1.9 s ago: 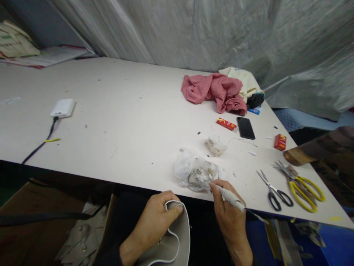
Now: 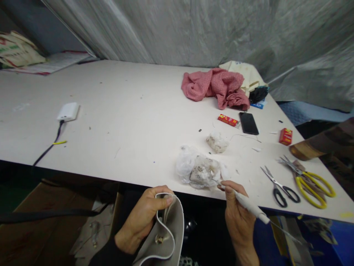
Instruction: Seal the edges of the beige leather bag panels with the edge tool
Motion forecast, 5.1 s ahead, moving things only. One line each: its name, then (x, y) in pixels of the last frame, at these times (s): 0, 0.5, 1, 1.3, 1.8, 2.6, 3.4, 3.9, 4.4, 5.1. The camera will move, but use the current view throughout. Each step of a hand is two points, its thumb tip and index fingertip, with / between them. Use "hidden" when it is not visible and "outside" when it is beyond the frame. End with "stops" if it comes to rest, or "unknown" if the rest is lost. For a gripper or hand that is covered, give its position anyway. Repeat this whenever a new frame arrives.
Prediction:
beige leather bag: (166, 235) (161, 238) (165, 248) (166, 249) (166, 249) (167, 258) outside outside (160, 257) (167, 248)
white wrapped edge tool: (249, 205) (229, 194) (222, 201) (216, 199) (210, 199) (219, 234) (195, 248) (225, 261) (245, 207) (225, 199)
left hand: (177, 200)/(174, 203) (170, 200)/(165, 202) (175, 208)/(170, 211) (176, 211)/(171, 213) (177, 210)/(172, 211) (179, 214)/(174, 218) (177, 233)/(174, 233) (167, 238)/(166, 238) (169, 216)/(165, 217) (179, 210)/(176, 212)
right hand: (228, 187)/(222, 185) (211, 182)/(210, 183) (203, 195)/(196, 204) (195, 196)/(190, 207) (189, 197)/(187, 208) (199, 210)/(192, 207) (172, 233)/(176, 232) (205, 224)/(199, 206) (225, 192)/(221, 189) (211, 186)/(208, 185)

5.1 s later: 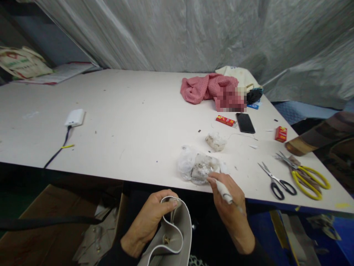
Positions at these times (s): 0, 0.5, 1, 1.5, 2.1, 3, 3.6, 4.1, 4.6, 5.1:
beige leather bag: (171, 236) (169, 242) (171, 249) (174, 253) (172, 228) (177, 209) stops
white wrapped edge tool: (223, 191) (239, 196) (220, 205) (212, 194) (239, 214) (238, 174) (227, 195) (224, 194) (222, 192) (222, 189)
small white squeeze bottle: (225, 168) (225, 168) (225, 168) (225, 168) (225, 168) (231, 165) (216, 179) (215, 179) (214, 177) (213, 175)
left hand: (181, 202)/(178, 205) (180, 204)/(176, 205) (182, 209)/(178, 210) (184, 215)/(180, 214) (176, 206)/(170, 209) (177, 194)/(171, 202) stops
right hand: (210, 179)/(208, 179) (214, 186)/(208, 187) (199, 200)/(193, 206) (196, 195)/(192, 209) (218, 191)/(209, 186) (229, 168)/(231, 165) (218, 186)/(218, 178) (218, 184)/(215, 178) (218, 182)/(216, 175) (226, 182)/(215, 175)

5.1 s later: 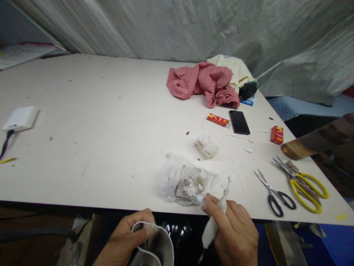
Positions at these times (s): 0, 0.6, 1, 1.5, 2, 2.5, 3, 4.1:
beige leather bag: (155, 248) (154, 249) (155, 250) (154, 251) outside outside hidden outside
white wrapped edge tool: (213, 225) (218, 221) (224, 215) (225, 190) (246, 250) outside outside outside
small white squeeze bottle: (202, 200) (205, 199) (209, 196) (213, 182) (216, 185) stops
left hand: (155, 227)/(148, 238) (157, 226)/(149, 237) (156, 226)/(150, 237) (158, 225)/(151, 235) (152, 229)/(147, 234) (143, 255)/(144, 254) unknown
right hand: (219, 211)/(205, 202) (209, 206)/(206, 200) (211, 202)/(212, 195) (217, 180)/(215, 178) (215, 220)/(211, 215) (209, 257)/(205, 238) outside outside

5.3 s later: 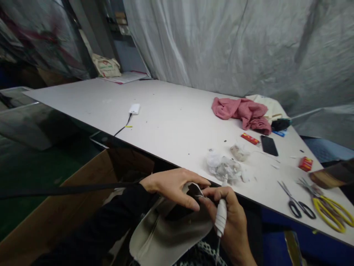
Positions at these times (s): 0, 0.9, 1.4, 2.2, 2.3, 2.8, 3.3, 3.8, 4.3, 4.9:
beige leather bag: (169, 231) (170, 202) (208, 203) (211, 204) (212, 205) (214, 207) (218, 208) (212, 200) stops
white wrapped edge tool: (221, 216) (273, 201) (258, 189) (267, 191) (267, 188) (253, 183) (245, 177) (268, 187) (255, 184) (253, 179)
left hand: (198, 211)/(213, 189) (194, 169)/(186, 170) (216, 189)/(214, 192) (221, 190)/(218, 191) (222, 190)/(219, 191) (225, 192)/(222, 194) (228, 197)/(224, 198) (222, 185)/(216, 186) (217, 181)/(210, 183) (220, 182)/(213, 185)
right hand: (203, 197)/(213, 202) (259, 183)/(248, 179) (244, 177)/(241, 177) (246, 176)/(243, 177) (248, 177)/(242, 179) (238, 178)/(233, 187) (235, 174)/(232, 189) (253, 175)/(246, 177) (241, 173)/(237, 173) (236, 175)/(230, 183)

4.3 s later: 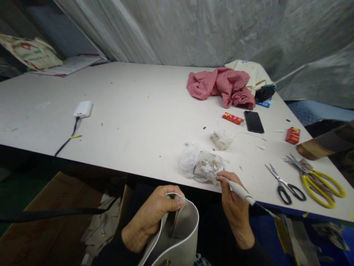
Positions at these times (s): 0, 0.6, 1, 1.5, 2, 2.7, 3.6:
beige leather bag: (177, 233) (176, 239) (176, 241) (175, 240) (175, 260) outside outside
white wrapped edge tool: (239, 190) (234, 192) (225, 193) (225, 211) (238, 204) (221, 259) outside
left hand: (187, 203)/(181, 203) (190, 207)/(184, 206) (190, 208)/(183, 208) (189, 204)/(183, 205) (191, 218)/(184, 219) (182, 250)/(180, 244) outside/(159, 241)
right hand: (220, 177)/(217, 177) (211, 189)/(206, 201) (204, 190)/(200, 203) (198, 204)/(195, 212) (212, 193)/(205, 198) (192, 233)/(195, 228) outside

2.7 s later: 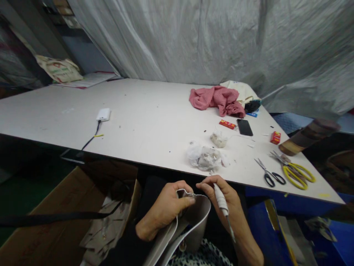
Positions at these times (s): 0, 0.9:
beige leather bag: (184, 228) (172, 253)
white wrapped edge tool: (221, 199) (230, 230)
left hand: (194, 202)/(192, 199) (176, 195)/(180, 190)
right hand: (201, 185)/(202, 188) (210, 210)/(211, 215)

